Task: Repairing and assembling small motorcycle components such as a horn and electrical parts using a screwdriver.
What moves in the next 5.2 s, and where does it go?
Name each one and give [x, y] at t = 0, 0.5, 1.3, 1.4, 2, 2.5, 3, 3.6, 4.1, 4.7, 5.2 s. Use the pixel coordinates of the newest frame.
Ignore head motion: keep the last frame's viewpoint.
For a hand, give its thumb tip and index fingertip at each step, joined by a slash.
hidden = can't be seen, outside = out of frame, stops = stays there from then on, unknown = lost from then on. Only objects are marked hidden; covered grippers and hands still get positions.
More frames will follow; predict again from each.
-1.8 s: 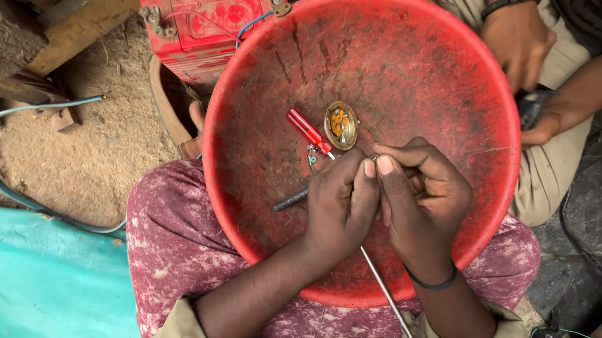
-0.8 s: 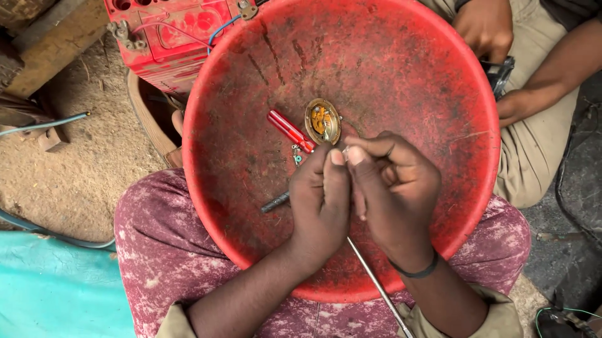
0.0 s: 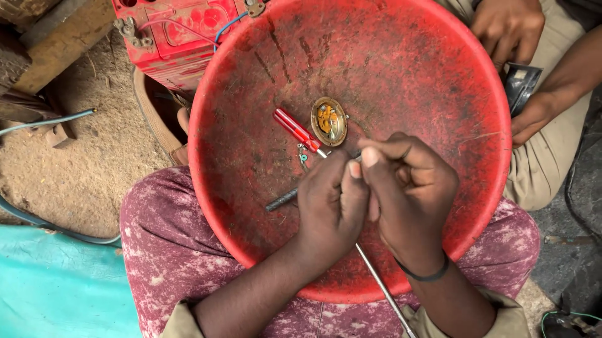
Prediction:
small metal contact strip: hidden hidden [379, 165] [375, 165] [389, 176] [400, 186] [379, 154] [385, 173] [357, 175] [366, 190] hidden
folded reddish sandpaper: [373, 203] [378, 190] [403, 193] [393, 202] [393, 201] [414, 184] [422, 171] [401, 197] [374, 213] [378, 213] [379, 200]
left hand: [361, 157]/[358, 176] [364, 166]/[353, 187] [369, 167]/[360, 188] [368, 167]/[357, 190] [379, 179]/[364, 195] [395, 192]/[375, 207] [371, 161]/[371, 182] [377, 175]/[360, 195] [352, 143]/[355, 171] [359, 149]/[349, 181] [363, 154]/[353, 184]
right hand: [372, 149]/[366, 146] [376, 147]/[375, 146] [422, 139]/[419, 138] [409, 158]/[407, 156] [417, 151]/[411, 154] [430, 135]/[427, 132] [444, 126]/[437, 130] [406, 157]/[411, 158] [370, 175]/[371, 175] [388, 173]/[396, 172] [391, 159]/[402, 159]

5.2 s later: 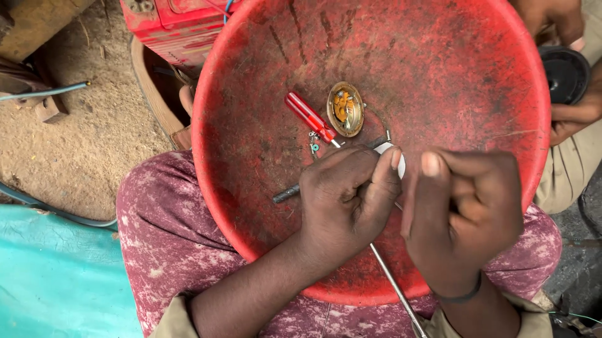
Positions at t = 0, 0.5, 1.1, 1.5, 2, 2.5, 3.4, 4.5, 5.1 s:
folded reddish sandpaper: [409, 205] [403, 204] [405, 215] [397, 205] [409, 203] [407, 195] [396, 225] [410, 219] [411, 234]
left hand: [395, 152]/[379, 184] [391, 152]/[377, 183] [386, 152]/[374, 187] [382, 152]/[374, 185] [382, 150]/[376, 180] [390, 156]/[381, 185] [385, 151]/[381, 179] [393, 157]/[384, 191] [377, 149]/[379, 184]
right hand: [426, 159]/[439, 160] [424, 160]/[432, 167] [436, 169]/[442, 185] [426, 149]/[441, 159] [435, 165]/[447, 162] [428, 145]/[437, 151] [424, 177]/[433, 176] [433, 163]/[443, 162] [427, 192]/[420, 181]

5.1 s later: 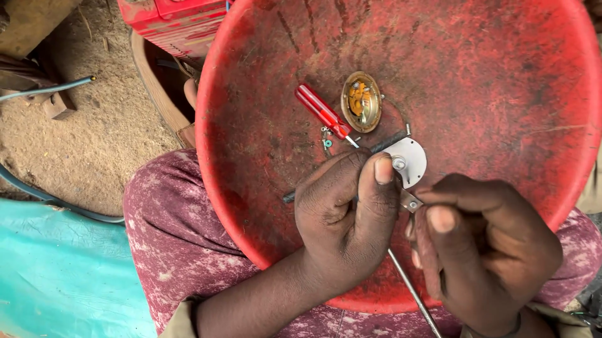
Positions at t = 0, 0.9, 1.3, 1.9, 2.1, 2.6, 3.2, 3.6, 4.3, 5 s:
small metal contact strip: [409, 200] [416, 209] [467, 218] [471, 218] [469, 219] [465, 213] [456, 216] [432, 207] [428, 204] [429, 195]
folded reddish sandpaper: [427, 255] [431, 269] [483, 270] [491, 267] [487, 268] [485, 266] [475, 266] [459, 266] [453, 271] [449, 264]
left hand: [387, 162]/[389, 198] [400, 170]/[400, 200] [444, 211]/[431, 231] [457, 230]/[436, 248] [456, 230]/[439, 243] [440, 222]/[427, 246] [442, 224]/[417, 247] [429, 223]/[402, 241] [426, 227]/[411, 235] [422, 206]/[423, 239]
right hand: [446, 208]/[437, 193] [438, 214]/[436, 204] [499, 217]/[486, 207] [503, 218]/[488, 205] [507, 217]/[493, 203] [505, 214]/[488, 200] [480, 225]/[465, 205] [452, 220]/[451, 210] [442, 208]/[447, 195] [443, 207]/[446, 190]

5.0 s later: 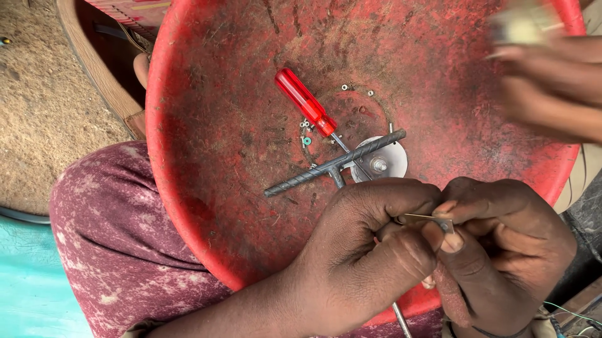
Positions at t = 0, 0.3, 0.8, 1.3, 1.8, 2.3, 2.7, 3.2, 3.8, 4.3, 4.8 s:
small metal contact strip: [434, 220] [450, 212] [445, 203] [422, 172] [420, 158] [415, 151] [393, 141] [381, 117] [365, 88] [371, 102] hidden
folded reddish sandpaper: [451, 295] [465, 287] [459, 274] [430, 235] [443, 220] [457, 204] [450, 213] hidden hidden hidden hidden
T-handle socket wrench: [339, 180] [339, 180] [339, 180] [339, 180] [339, 180] [339, 180] [339, 180] [410, 262] [390, 274] [412, 262] [375, 261]
left hand: [437, 239]/[429, 271] [455, 231]/[427, 249] [444, 224]/[425, 234] [418, 193]/[419, 165] [416, 183]/[420, 164] [415, 175]/[415, 157] [390, 152]/[393, 144] [321, 116]/[322, 113] [359, 94]/[359, 95] [363, 114]/[364, 105] [374, 140]/[378, 124]
right hand: [446, 231]/[447, 211] [458, 218]/[453, 201] [455, 211]/[446, 198] [434, 177]/[433, 164] [524, 113]/[490, 110] [469, 176]/[455, 158] [458, 171]/[458, 160] [391, 185]/[406, 160] [405, 317]/[402, 283] [514, 273]/[474, 216] [444, 148]/[434, 118]

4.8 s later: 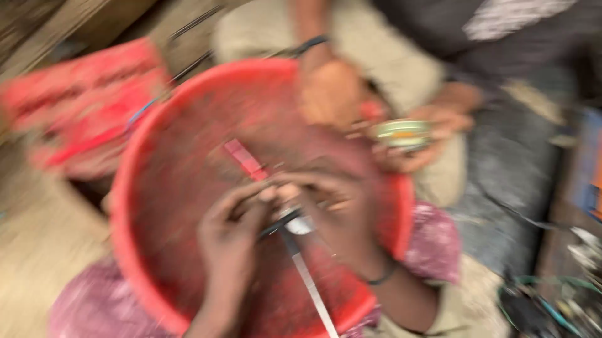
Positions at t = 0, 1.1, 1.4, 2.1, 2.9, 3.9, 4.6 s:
folded reddish sandpaper: hidden [295, 220] [293, 222] [293, 226] [291, 225] [295, 235] [296, 235]
left hand: [264, 197]/[267, 185] [270, 202]/[281, 202] [272, 204]/[281, 204] [282, 206]/[284, 204] [281, 210]/[283, 212] stops
right hand: [288, 190]/[278, 175] [289, 191]/[294, 193] [289, 192]/[292, 196] [286, 191]/[292, 194] [287, 187]/[293, 190] [291, 193]/[300, 195] [296, 192]/[303, 193]

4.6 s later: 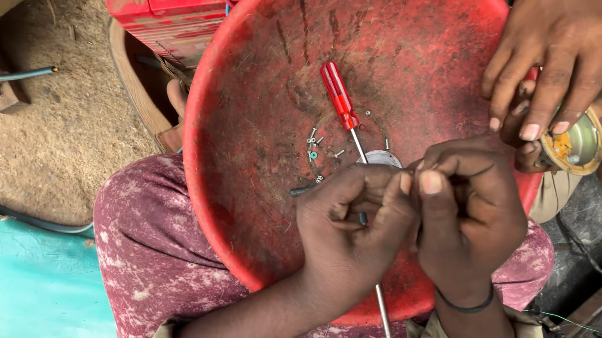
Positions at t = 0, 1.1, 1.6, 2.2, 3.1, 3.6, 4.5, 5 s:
small metal contact strip: [407, 171] [405, 171] [409, 169] [408, 171] hidden hidden [423, 185] hidden
left hand: [409, 185]/[410, 191] [405, 184]/[405, 188] [412, 186]/[407, 191] [403, 182]/[405, 187] [409, 188]/[406, 190] [408, 183]/[404, 189] [411, 191]/[406, 192] [411, 192]/[400, 201]
right hand: [436, 167]/[442, 171] [426, 169]/[436, 168] [435, 176]/[440, 179] [434, 175]/[442, 177] [437, 170]/[443, 170] [434, 172]/[443, 169] [453, 178]/[454, 175] [439, 168]/[450, 169]

